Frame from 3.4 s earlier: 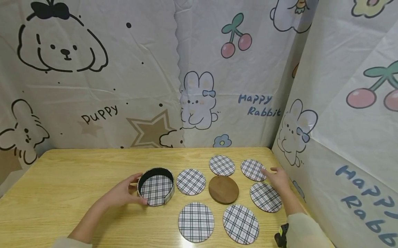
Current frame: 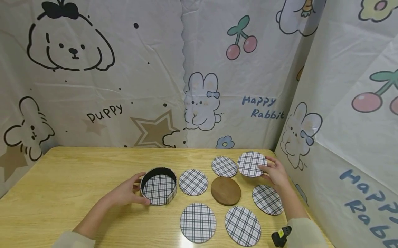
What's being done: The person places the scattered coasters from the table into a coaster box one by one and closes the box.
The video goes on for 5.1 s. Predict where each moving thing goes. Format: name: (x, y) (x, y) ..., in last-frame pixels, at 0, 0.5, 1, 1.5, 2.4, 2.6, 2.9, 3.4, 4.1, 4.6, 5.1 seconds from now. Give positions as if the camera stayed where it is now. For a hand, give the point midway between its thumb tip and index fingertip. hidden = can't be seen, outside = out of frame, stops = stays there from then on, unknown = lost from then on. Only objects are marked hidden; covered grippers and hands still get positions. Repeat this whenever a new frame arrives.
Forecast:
round plaid coaster: (252, 164) (244, 162) (232, 164) (223, 165) (205, 169) (199, 170) (193, 172) (181, 176) (166, 181) (160, 184) (157, 184)
right hand: (259, 159) (252, 158) (242, 158) (232, 159) (214, 162) (208, 162) (202, 164) (190, 167) (176, 171) (170, 173) (166, 173)

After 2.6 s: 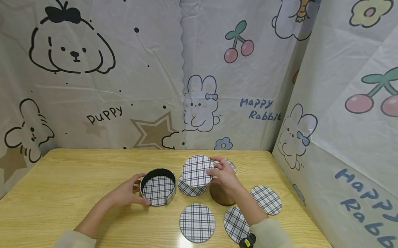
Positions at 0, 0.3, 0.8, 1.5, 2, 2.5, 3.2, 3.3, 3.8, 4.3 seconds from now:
round plaid coaster: (198, 171) (192, 173) (181, 177) (166, 182) (160, 185) (157, 185) stops
right hand: (207, 163) (201, 164) (189, 167) (175, 172) (170, 174) (166, 174) stops

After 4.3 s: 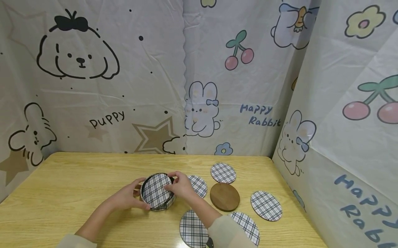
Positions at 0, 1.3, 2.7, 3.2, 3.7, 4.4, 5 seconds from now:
right hand: (166, 179) (189, 175) (253, 178) (265, 185) (266, 192) (265, 194) (267, 189)

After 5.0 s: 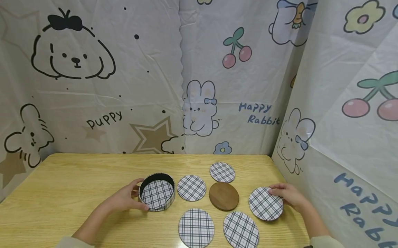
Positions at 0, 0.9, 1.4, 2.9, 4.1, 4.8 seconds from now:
round plaid coaster: (266, 203) (248, 190) (235, 186) (200, 185) (171, 185) (158, 190)
right hand: (266, 188) (251, 175) (240, 172) (207, 169) (180, 170) (168, 174)

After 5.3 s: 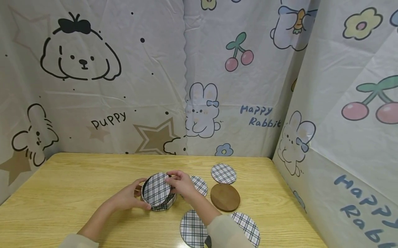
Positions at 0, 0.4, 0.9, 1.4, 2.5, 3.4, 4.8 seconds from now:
right hand: (167, 174) (167, 176) (168, 180) (169, 182) (185, 177) (231, 166) (231, 170)

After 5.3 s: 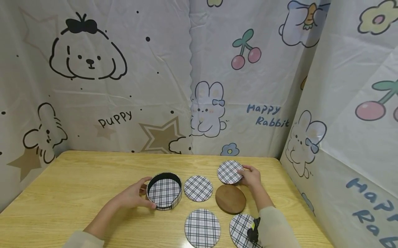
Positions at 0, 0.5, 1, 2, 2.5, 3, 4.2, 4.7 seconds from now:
round plaid coaster: (231, 172) (232, 170) (227, 169) (210, 171) (200, 174) (190, 176) (165, 187) (164, 188)
right hand: (238, 167) (241, 164) (236, 162) (219, 164) (210, 165) (200, 167) (175, 174) (172, 175)

